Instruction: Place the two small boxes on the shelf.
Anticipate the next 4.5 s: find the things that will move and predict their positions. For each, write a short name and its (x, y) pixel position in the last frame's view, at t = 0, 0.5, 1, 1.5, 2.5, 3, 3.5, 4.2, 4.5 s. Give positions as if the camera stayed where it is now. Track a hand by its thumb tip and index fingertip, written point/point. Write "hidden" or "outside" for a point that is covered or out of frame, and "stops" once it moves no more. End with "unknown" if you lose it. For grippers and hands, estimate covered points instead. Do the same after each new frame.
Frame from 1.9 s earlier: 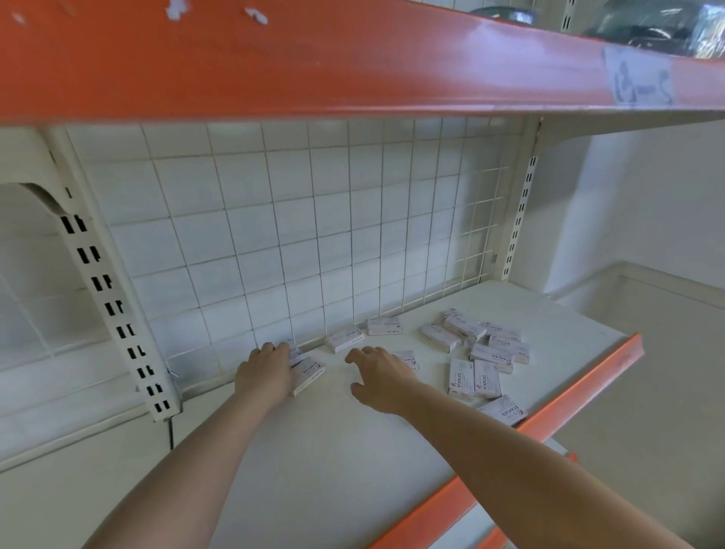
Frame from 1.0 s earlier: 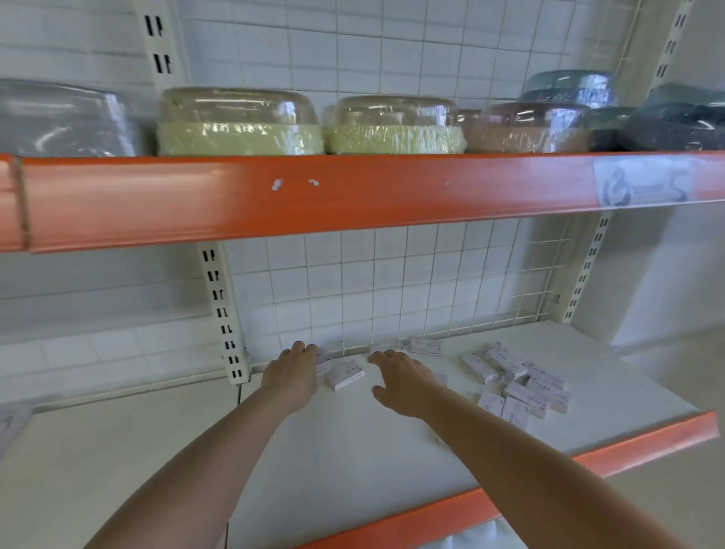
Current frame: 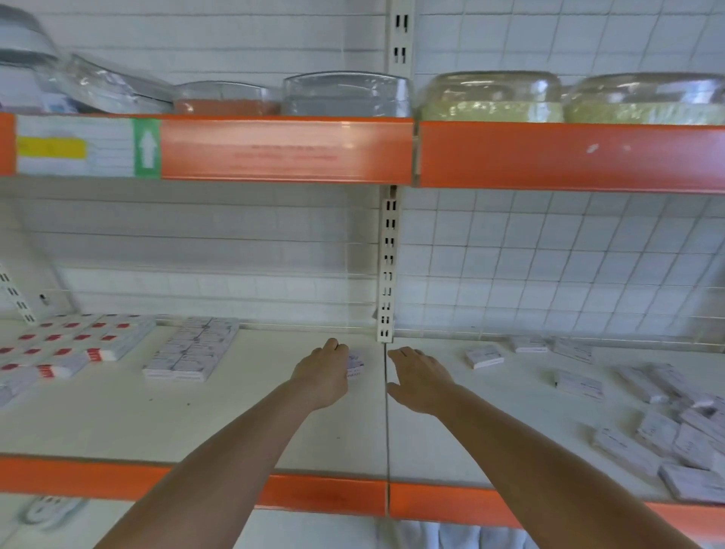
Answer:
small white printed box: (352, 363) (240, 360) (199, 367) (166, 383) (64, 388) (74, 381) (63, 383) hidden hidden
left hand: (337, 367)/(341, 359) (251, 362)/(259, 357) (215, 368)/(228, 359) (187, 380)/(205, 368) (131, 386)/(148, 369) (133, 382)/(146, 369) (136, 374)/(147, 358) (177, 372)/(196, 356) (215, 378)/(230, 360)
right hand: (389, 379)/(390, 352) (298, 379)/(310, 352) (265, 379)/(277, 352) (245, 383)/(254, 354) (180, 399)/(203, 373) (184, 396)/(209, 366) (182, 396)/(209, 369) (215, 393)/(241, 359) (241, 395)/(264, 359)

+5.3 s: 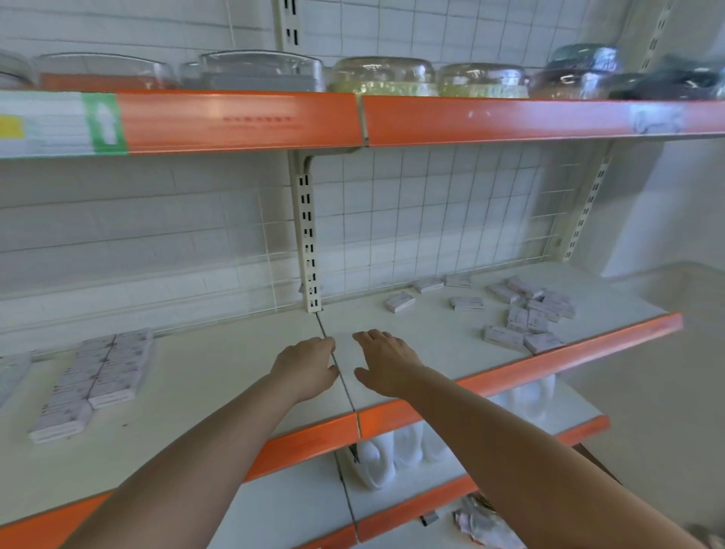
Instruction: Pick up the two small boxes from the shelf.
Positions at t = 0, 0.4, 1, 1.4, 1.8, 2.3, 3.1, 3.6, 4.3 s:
small white staples box: (400, 301) (400, 301) (400, 301) (400, 301) (400, 301) (405, 300) (419, 303) (427, 309) (386, 320)
small white staples box: (467, 302) (467, 302) (467, 302) (467, 302) (467, 302) (461, 302) (456, 305) (462, 308) (428, 310)
left hand: (338, 361)/(333, 346) (392, 339)/(386, 322) (424, 315)/(417, 298) (446, 308)/(435, 295) (436, 306)/(425, 297) (412, 303)/(397, 294) (417, 302)/(415, 292) (438, 310)/(425, 304) (391, 322)/(381, 308)
right hand: (355, 365)/(355, 329) (400, 340)/(401, 311) (430, 316)/(432, 294) (459, 307)/(455, 288) (473, 304)/(465, 294) (459, 304)/(454, 294) (458, 304)/(448, 304) (465, 311)/(451, 300) (427, 313)/(417, 302)

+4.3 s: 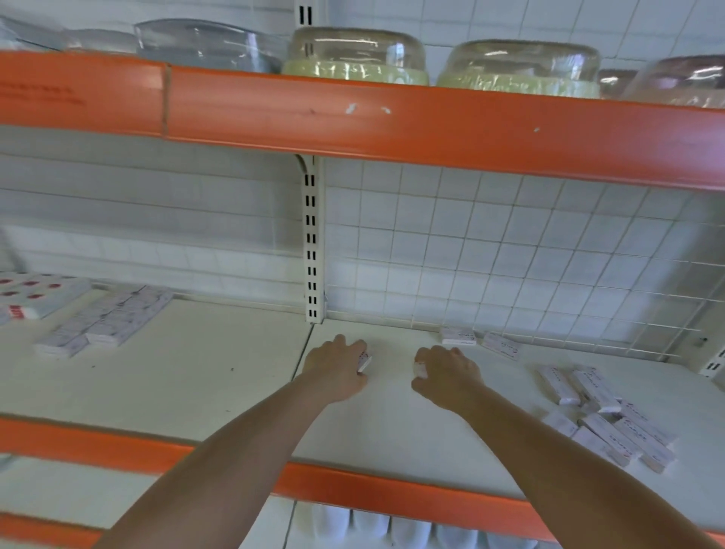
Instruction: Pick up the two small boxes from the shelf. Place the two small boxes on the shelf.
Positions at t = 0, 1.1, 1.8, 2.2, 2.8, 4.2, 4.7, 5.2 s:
small white staples box: (362, 361) (227, 338) (215, 331) (213, 328) hidden (227, 321) (230, 311) (233, 309)
small white staples box: (420, 369) (275, 345) (247, 339) (234, 335) (236, 340) (252, 327) (259, 315) (264, 313)
left hand: (361, 367)/(363, 346) (215, 342)/(234, 324) (203, 336)/(217, 319) (205, 332)/(210, 320) (198, 327)/(209, 315) (197, 318)/(213, 314) (204, 325)/(226, 312) (207, 323)/(231, 305)
right hand: (415, 372)/(414, 354) (256, 345)/(271, 331) (229, 340)/(242, 325) (215, 337)/(224, 321) (218, 343)/(217, 329) (248, 330)/(244, 319) (242, 333)/(239, 307) (243, 328)/(242, 303)

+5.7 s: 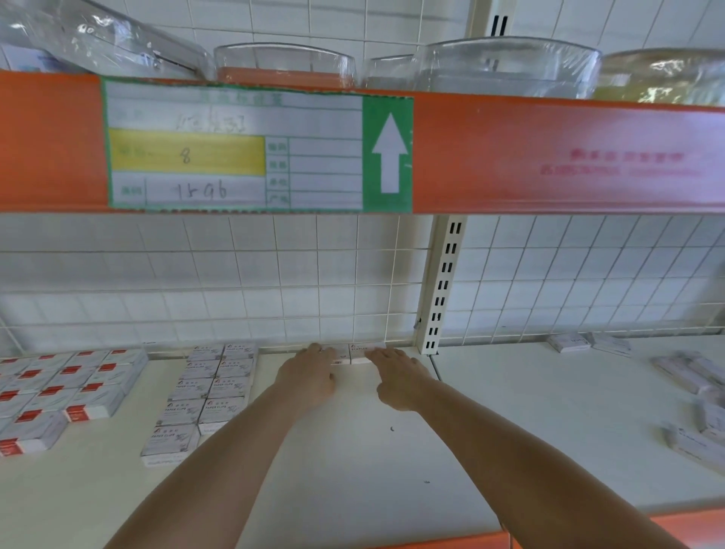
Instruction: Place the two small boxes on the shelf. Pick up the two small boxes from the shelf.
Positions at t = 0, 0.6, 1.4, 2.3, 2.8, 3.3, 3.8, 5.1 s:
left hand: (325, 370)/(333, 351) (382, 384)/(382, 375) (527, 422)/(515, 394) (651, 412)/(634, 388) (684, 394)/(665, 372) (702, 390)/(684, 371) (693, 385)/(679, 368) (690, 380)/(673, 365)
right hand: (388, 382)/(366, 344) (423, 397)/(410, 365) (563, 437)/(536, 394) (690, 423)/(655, 387) (710, 405)/(681, 374) outside outside outside/(718, 356)

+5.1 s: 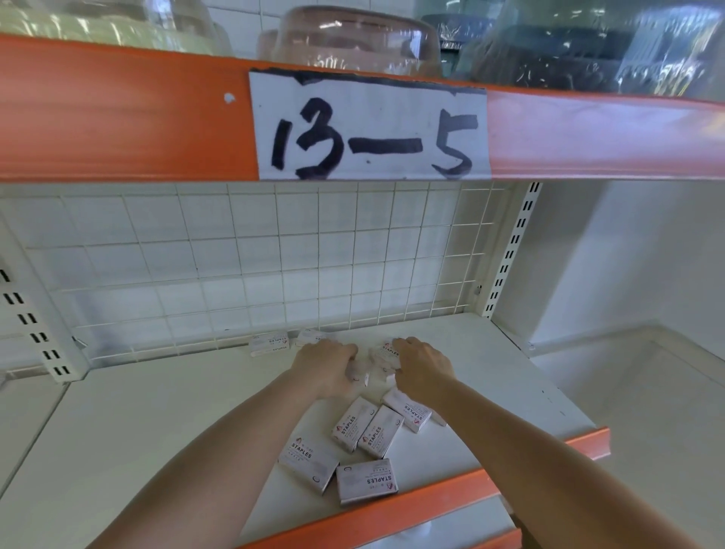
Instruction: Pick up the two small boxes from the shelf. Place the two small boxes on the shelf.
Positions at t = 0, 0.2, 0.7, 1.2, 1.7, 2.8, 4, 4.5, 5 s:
small white staples box: (359, 368) (347, 364) (296, 380) (222, 401) (66, 445) outside outside outside outside
small white staples box: (386, 359) (385, 354) (333, 365) (270, 383) (142, 423) outside outside outside outside
left hand: (353, 375)/(350, 358) (335, 371)/(341, 352) (286, 390)/(287, 367) (207, 411)/(208, 388) (30, 461)/(47, 433) outside outside outside outside
right hand: (403, 365)/(394, 343) (400, 365)/(386, 341) (351, 370)/(316, 340) (286, 385)/(246, 357) (154, 431)/(110, 392) outside outside outside outside

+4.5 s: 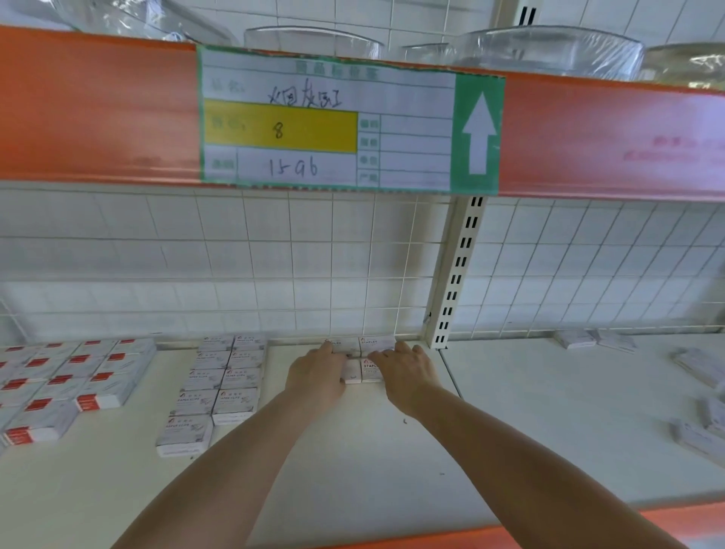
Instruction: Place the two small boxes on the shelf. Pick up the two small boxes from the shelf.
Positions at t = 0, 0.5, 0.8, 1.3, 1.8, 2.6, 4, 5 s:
left hand: (336, 370)/(341, 361) (333, 366)/(331, 351) (333, 363)/(330, 351) (330, 358)/(326, 350) (335, 358)/(327, 342) (426, 392)/(420, 379) (710, 455)/(684, 421) (705, 450)/(685, 403)
right hand: (393, 373)/(371, 347) (388, 366)/(382, 341) (386, 362)/(390, 346) (394, 356)/(393, 343) (401, 361)/(398, 340) (474, 406)/(473, 386) outside outside

